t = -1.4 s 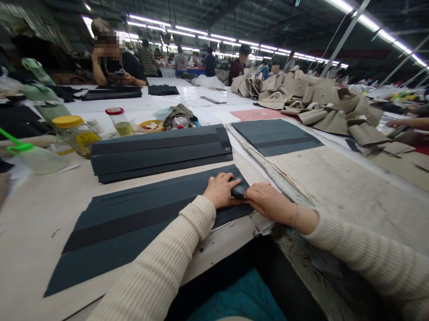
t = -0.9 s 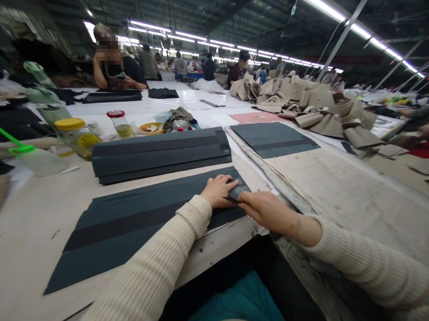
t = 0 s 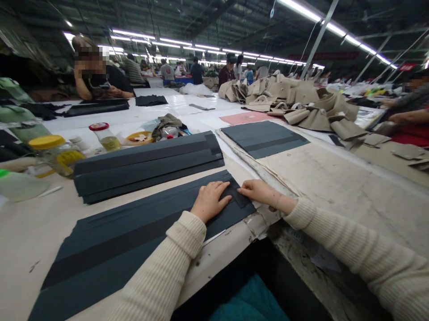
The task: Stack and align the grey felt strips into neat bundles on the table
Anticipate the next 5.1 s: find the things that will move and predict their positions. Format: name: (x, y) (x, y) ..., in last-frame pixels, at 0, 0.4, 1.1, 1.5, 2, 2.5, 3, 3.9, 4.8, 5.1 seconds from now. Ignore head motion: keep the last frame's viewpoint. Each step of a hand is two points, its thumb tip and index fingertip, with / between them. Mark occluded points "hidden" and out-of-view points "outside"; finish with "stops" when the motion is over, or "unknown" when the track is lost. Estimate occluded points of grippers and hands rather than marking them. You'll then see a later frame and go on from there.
long black fabric strip: (147, 232) (147, 232) (147, 232) (147, 232) (167, 224) (164, 228) (150, 237) (162, 226) (269, 173) (273, 159)
left hand: (231, 197)/(230, 183) (232, 196)/(231, 186) (152, 230)/(161, 216) (4, 270)/(33, 245) (14, 266)/(37, 242) (49, 268)/(56, 239) (54, 267)/(63, 240) (80, 261)/(94, 236) (77, 260)/(90, 235) (110, 218)/(109, 193)
right hand: (239, 190)/(246, 195) (240, 191)/(244, 191) (230, 202)/(226, 188) (131, 240)/(129, 234) (49, 282)/(62, 272) (57, 277)/(59, 274) (79, 286)/(74, 293) (184, 211)/(187, 208) (303, 150)/(306, 156) (294, 107)/(277, 113)

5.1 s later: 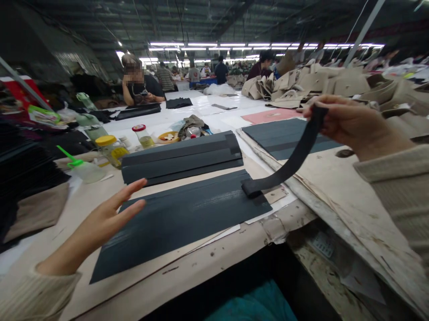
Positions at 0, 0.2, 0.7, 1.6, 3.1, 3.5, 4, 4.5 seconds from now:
long black fabric strip: (296, 160) (241, 159) (200, 201) (194, 216) (185, 216) (188, 214) stops
left hand: (145, 202)/(145, 183) (208, 195)/(196, 156) (126, 209)/(133, 200) (177, 213)/(167, 187) (154, 235)/(159, 212) (113, 258)/(120, 232) (118, 224)/(123, 215) (119, 224)/(121, 219)
right hand: (323, 104)/(303, 111) (201, 102)/(184, 97) (235, 182)/(227, 177) (205, 230)/(198, 219) (215, 229)/(208, 206) (236, 225)/(233, 201) (250, 189)/(246, 191) (243, 186)/(233, 176)

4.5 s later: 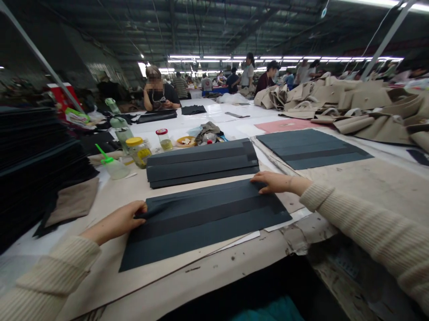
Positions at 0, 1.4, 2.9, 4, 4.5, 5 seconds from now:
dark grey felt panel: (209, 215) (211, 216) (211, 214) (209, 214) (214, 213) (289, 185)
long black fabric strip: (209, 215) (210, 216) (210, 214) (212, 214) (209, 214) (264, 191)
short black fabric strip: (271, 200) (277, 203) (276, 202) (271, 199) (277, 202) (355, 175)
left hand: (144, 218)/(146, 214) (148, 213)/(141, 203) (151, 208)/(148, 205) (152, 208)/(148, 202) unknown
right hand: (261, 192)/(251, 182) (265, 188)/(272, 191) (264, 188)/(267, 184) (260, 184)/(263, 181) (270, 194)/(269, 193) (339, 171)/(339, 172)

